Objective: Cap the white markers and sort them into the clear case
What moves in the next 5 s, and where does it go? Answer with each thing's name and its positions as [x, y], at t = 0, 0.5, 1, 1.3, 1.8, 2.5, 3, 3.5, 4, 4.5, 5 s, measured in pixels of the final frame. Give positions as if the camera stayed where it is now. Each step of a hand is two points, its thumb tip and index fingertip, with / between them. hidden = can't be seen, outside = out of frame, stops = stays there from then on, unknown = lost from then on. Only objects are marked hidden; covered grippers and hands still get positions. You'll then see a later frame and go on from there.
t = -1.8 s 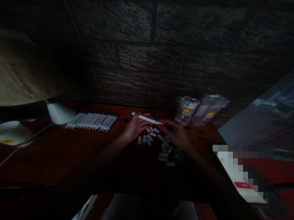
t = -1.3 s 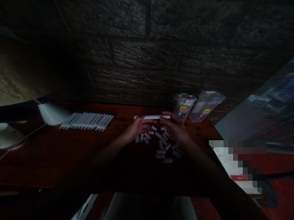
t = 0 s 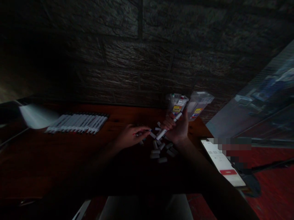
white marker with purple end: [169, 126] [170, 128] [167, 122] [187, 103] [194, 101] [195, 101] [196, 99] [183, 96] hidden hidden hidden
white cap of purple marker: [178, 116] [180, 118] [194, 112] [202, 108] [207, 105] [207, 103] [208, 99] [188, 92] hidden hidden hidden
white marker with green end: [102, 123] [102, 123] [102, 123] [102, 123] [102, 123] [102, 123] [102, 123] [102, 123] [102, 123] [102, 123] [116, 124]
left hand: [150, 134]/[152, 131] [148, 131]/[150, 128] [146, 126]/[147, 123] [145, 127]/[147, 123] [146, 127]/[148, 124] [146, 127]/[148, 124] [146, 128]/[149, 125] [146, 128]/[149, 125] [143, 124]/[145, 122] [123, 121]/[117, 118] [115, 122]/[117, 121]
right hand: [188, 107]/[176, 121] [186, 108]/[177, 121] [177, 105]/[168, 113] [187, 104]/[190, 103] [192, 103]/[196, 99] [194, 104]/[195, 99] [198, 103]/[199, 104] [196, 104]/[200, 95] [171, 111]/[170, 113] [163, 118]/[162, 118] [162, 119]/[161, 121]

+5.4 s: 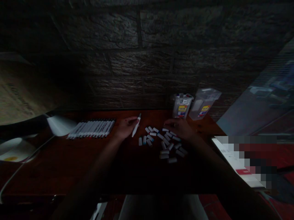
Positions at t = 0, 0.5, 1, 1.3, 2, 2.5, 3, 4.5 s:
white marker with green end: [136, 126] [144, 124] [148, 124] [148, 126] [147, 122] [143, 122] [138, 120] [140, 118]
white cap with purple end: hidden hidden hidden [161, 130] [163, 123] [163, 127] [162, 128] [161, 131]
left hand: [139, 119]/[140, 118] [143, 121]/[147, 117] [147, 123]/[148, 118] [147, 123]/[148, 119] [146, 120]/[147, 116] [146, 119]/[145, 117] [141, 113]/[143, 119] [142, 114]/[140, 117]
right hand: [166, 125]/[164, 124] [164, 129]/[162, 128] [164, 129]/[161, 128] [163, 129]/[160, 129] [163, 124]/[160, 120] [164, 127]/[161, 126] [163, 129]/[159, 129] [163, 127]/[161, 126]

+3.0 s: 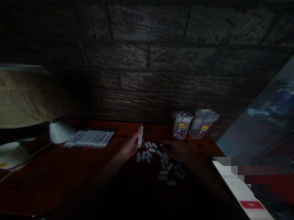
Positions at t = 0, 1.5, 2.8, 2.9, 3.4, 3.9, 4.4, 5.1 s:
right hand: [162, 146]/[159, 145] [163, 144]/[160, 143] [163, 143]/[160, 144] [163, 143]/[161, 145] [162, 146]/[160, 146] [162, 146]/[160, 147] [163, 144]/[160, 146] [164, 156]/[162, 155]

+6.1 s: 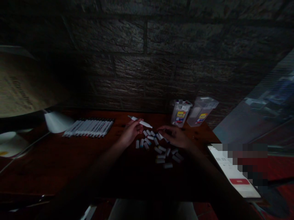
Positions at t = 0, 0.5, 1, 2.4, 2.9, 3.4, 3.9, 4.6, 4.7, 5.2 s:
white marker with green end: [141, 122] [138, 121] [137, 121] [130, 119] [131, 119] [139, 120] [143, 121] [145, 124] [147, 126] [155, 117]
white cap with purple end: [160, 136] [158, 134] [170, 127] [173, 130] stops
white cap with green end: [137, 144] [137, 144] [137, 144] [137, 144] [144, 138] [158, 126] [155, 126] [153, 130] [154, 132] [158, 125]
left hand: [143, 118]/[143, 119] [141, 116]/[139, 123] [139, 115]/[136, 122] [130, 111]/[131, 120] [131, 111]/[132, 121] [139, 115]/[139, 122] [143, 118]/[143, 124] [149, 127]/[150, 124] [150, 130]/[151, 126] [149, 125]/[150, 124]
right hand: [160, 131]/[157, 130] [159, 139]/[158, 139] [167, 126]/[166, 128] [141, 152]/[135, 143] [146, 144]/[143, 138] [155, 129]/[155, 126] [154, 130]/[154, 126] [152, 135]/[149, 130] [152, 134]/[150, 131] [157, 129]/[154, 125]

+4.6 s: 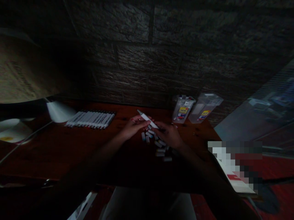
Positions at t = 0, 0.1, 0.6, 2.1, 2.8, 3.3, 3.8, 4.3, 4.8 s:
white marker with green end: [147, 119] [148, 122] [157, 113] [162, 127] [154, 125] [144, 120] [135, 121] [126, 119] [128, 119]
white cap with green end: [154, 126] [155, 127] [160, 121] hidden hidden [149, 117] [138, 120] [118, 113] [119, 113]
white cap with green end: hidden hidden hidden hidden hidden [174, 139] [174, 139] [166, 135] [150, 132]
left hand: [150, 123]/[151, 120] [152, 125]/[153, 121] [151, 121]/[152, 119] [154, 130]/[160, 124] [152, 127]/[156, 119] [150, 122]/[150, 116] [146, 118]/[140, 125] [113, 105]/[121, 119] [112, 105]/[123, 120]
right hand: [153, 130]/[150, 125] [153, 130]/[151, 126] [158, 125]/[155, 121] [154, 128]/[152, 126] [159, 124]/[157, 123] [172, 132]/[172, 133] [174, 148]/[173, 146] [167, 135]/[164, 134] [152, 135]/[149, 131]

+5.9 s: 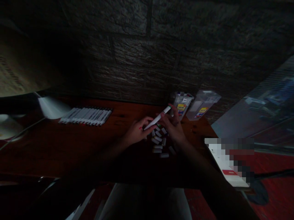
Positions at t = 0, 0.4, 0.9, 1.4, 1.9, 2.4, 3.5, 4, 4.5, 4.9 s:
white marker with green end: [156, 120] [170, 120] [174, 127] [166, 119] [181, 100] [201, 94] [180, 96] [183, 91] hidden hidden
white cap with green end: [147, 127] [162, 129] [165, 138] [154, 125] [167, 95] hidden hidden hidden hidden hidden
white cap with green end: [167, 109] [179, 109] [184, 115] [179, 112] [196, 106] [215, 96] [182, 87] [185, 86] hidden hidden
left hand: [155, 128]/[154, 122] [151, 124]/[154, 121] [150, 122]/[152, 120] [156, 131]/[154, 131] [149, 121]/[149, 112] [150, 123]/[151, 116] [149, 123]/[152, 119] [150, 123]/[152, 119] [148, 122]/[151, 118] [146, 120]/[149, 116]
right hand: [162, 113]/[167, 103] [184, 106]/[171, 109] [187, 105]/[180, 116] [181, 104]/[172, 110] [184, 105]/[185, 103] [205, 101]/[204, 96] [179, 103]/[182, 93] [175, 104]/[178, 94] [174, 107]/[172, 104] [166, 118]/[167, 125]

